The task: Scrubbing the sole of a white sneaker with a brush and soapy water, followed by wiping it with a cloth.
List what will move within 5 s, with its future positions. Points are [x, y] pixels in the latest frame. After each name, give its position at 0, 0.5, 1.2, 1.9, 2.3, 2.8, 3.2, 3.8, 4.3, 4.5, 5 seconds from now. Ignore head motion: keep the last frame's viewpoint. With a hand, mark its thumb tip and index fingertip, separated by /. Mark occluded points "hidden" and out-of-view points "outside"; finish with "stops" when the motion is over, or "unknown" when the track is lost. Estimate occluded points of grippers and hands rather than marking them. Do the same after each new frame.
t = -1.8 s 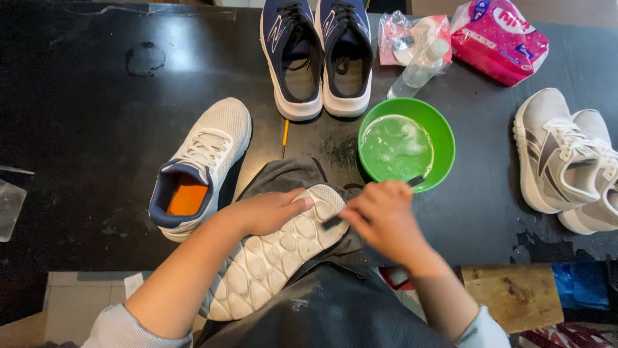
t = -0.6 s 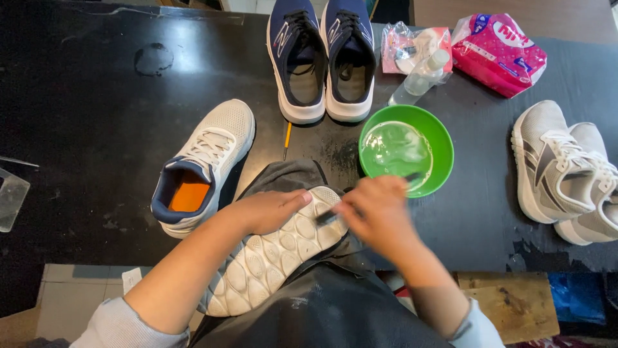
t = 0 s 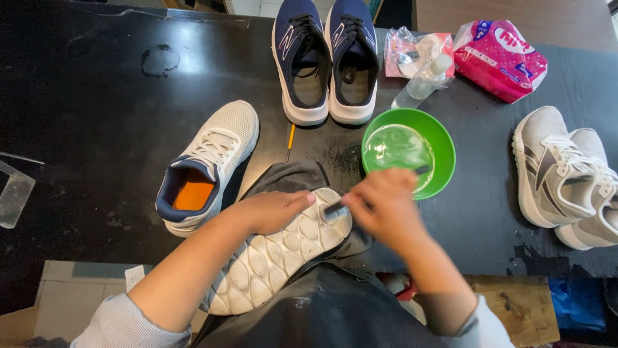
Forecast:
white sneaker: [279, 251] [278, 250] [279, 250] [279, 251] [278, 250] [278, 250] [275, 251] [274, 249] [276, 250] [276, 251] [294, 229]
black toothbrush: [377, 189] [389, 176] [372, 176] [368, 180] [359, 185] [384, 177] [365, 197] [376, 227] [410, 216] [385, 225] [425, 176]
left hand: [310, 192]/[311, 192] [307, 193]/[308, 193] [306, 192]/[310, 193] [306, 192]/[310, 192] [306, 191]/[310, 192] [304, 192]/[309, 193] [304, 191]/[308, 193] [305, 189]/[311, 192] [311, 191]/[317, 195] [311, 191]/[318, 195] [328, 166]/[335, 167]
right hand: [344, 199]/[353, 199] [357, 185]/[367, 185] [341, 189]/[352, 187] [335, 192]/[346, 192] [330, 197]/[341, 197] [351, 182]/[361, 183] [333, 205]/[344, 206] [349, 229]/[356, 232] [379, 216]/[385, 220] [360, 224]/[368, 229] [408, 176]/[408, 166]

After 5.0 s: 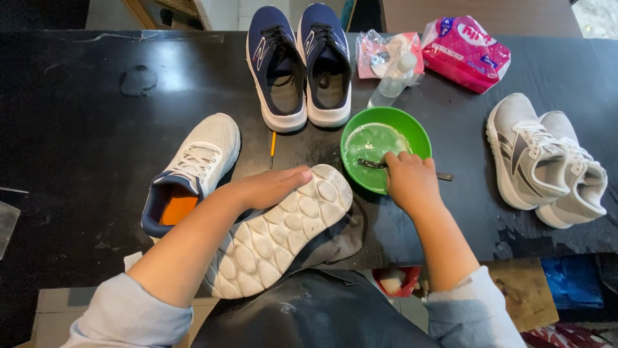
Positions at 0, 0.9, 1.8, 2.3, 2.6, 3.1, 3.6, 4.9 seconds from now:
white sneaker: [278, 233] [260, 259] [257, 263] [259, 262] [253, 244] [290, 193] [293, 201] [290, 198]
black toothbrush: [405, 170] [426, 190] [389, 214] [360, 222] [385, 195] [386, 184] [348, 176] [325, 160]
left hand: [304, 168]/[314, 169] [287, 206]/[304, 206] [294, 211]/[305, 215] [297, 212]/[304, 214] [272, 194]/[287, 184] [251, 196]/[227, 142] [232, 186]/[254, 157] [241, 141]/[282, 142]
right hand: [388, 172]/[388, 162] [400, 189]/[404, 185] [358, 221]/[366, 218] [330, 244]/[344, 236] [359, 203]/[366, 203] [360, 186]/[366, 188] [322, 181]/[330, 183] [279, 186]/[298, 177]

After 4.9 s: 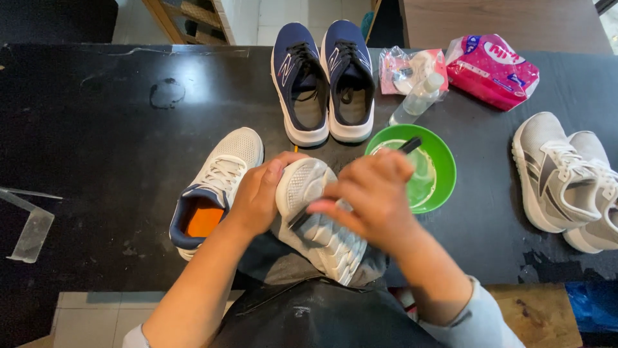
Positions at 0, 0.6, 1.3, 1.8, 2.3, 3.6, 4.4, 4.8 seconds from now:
white sneaker: [318, 218] [322, 214] [316, 232] [315, 234] [300, 231] [306, 238] stops
black toothbrush: [355, 184] [386, 218] [342, 205] [368, 161] [327, 203] [330, 195] [335, 169] [353, 148]
left hand: [273, 161]/[311, 162] [291, 161]/[313, 160] [266, 180]/[309, 181] [252, 183]/[297, 182] [253, 183]/[297, 179] stops
right hand: [310, 208]/[328, 199] [312, 229]/[342, 223] [298, 236]/[316, 224] [329, 173]/[341, 170] [281, 238]/[302, 219] [283, 226]/[309, 208] [293, 198]/[312, 187] [311, 166]/[330, 159]

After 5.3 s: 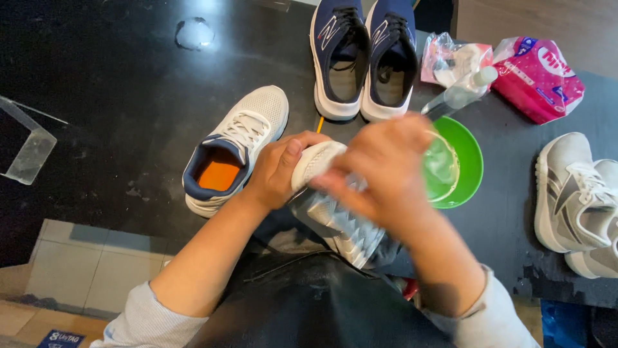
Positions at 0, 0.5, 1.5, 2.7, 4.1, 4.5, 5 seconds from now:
white sneaker: [335, 205] [336, 204] [341, 203] [345, 202] [344, 202] [343, 202] [349, 201]
black toothbrush: [369, 158] [392, 118] [390, 137] [415, 141] [396, 155] [385, 161] [400, 146]
right hand: [312, 181]/[340, 170] [344, 127]/[363, 128] [342, 155]/[359, 153] [368, 151]/[387, 151] [351, 164]/[371, 162] [335, 181]/[359, 174] [349, 167]/[368, 156]

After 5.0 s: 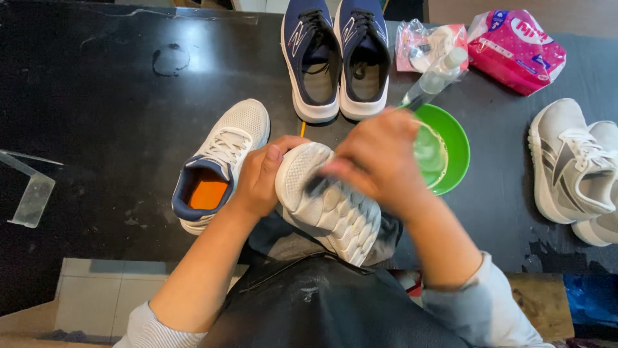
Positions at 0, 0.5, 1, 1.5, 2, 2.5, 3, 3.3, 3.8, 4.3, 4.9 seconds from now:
black toothbrush: [367, 144] [396, 138] [350, 166] [381, 131] [336, 172] [373, 126] [378, 128] [390, 112] [343, 156] [364, 124] [339, 172]
right hand: [320, 172]/[339, 157] [344, 163]/[365, 153] [305, 197]/[324, 178] [344, 138]/[360, 136] [293, 204]/[314, 195] [326, 147]/[343, 145] [328, 151]/[344, 150] [345, 125]/[362, 126] [286, 188]/[314, 175] [319, 144]/[340, 140] [296, 207]/[319, 187]

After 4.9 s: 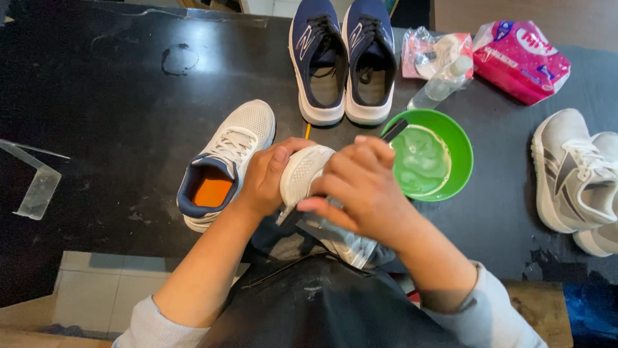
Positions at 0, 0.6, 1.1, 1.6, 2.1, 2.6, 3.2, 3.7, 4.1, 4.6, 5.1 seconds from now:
black toothbrush: [344, 174] [389, 140] [356, 166] [397, 130] [348, 170] [369, 141] [339, 169] [368, 132] [380, 120] [361, 137] [337, 159]
right hand: [300, 208]/[323, 188] [334, 168]/[352, 159] [315, 198]/[334, 178] [358, 145]/[373, 140] [302, 199]/[324, 190] [325, 158]/[341, 155] [298, 195]/[317, 185] [328, 147]/[343, 147] [336, 138]/[352, 134] [318, 156]/[333, 154] [294, 174]/[316, 168]

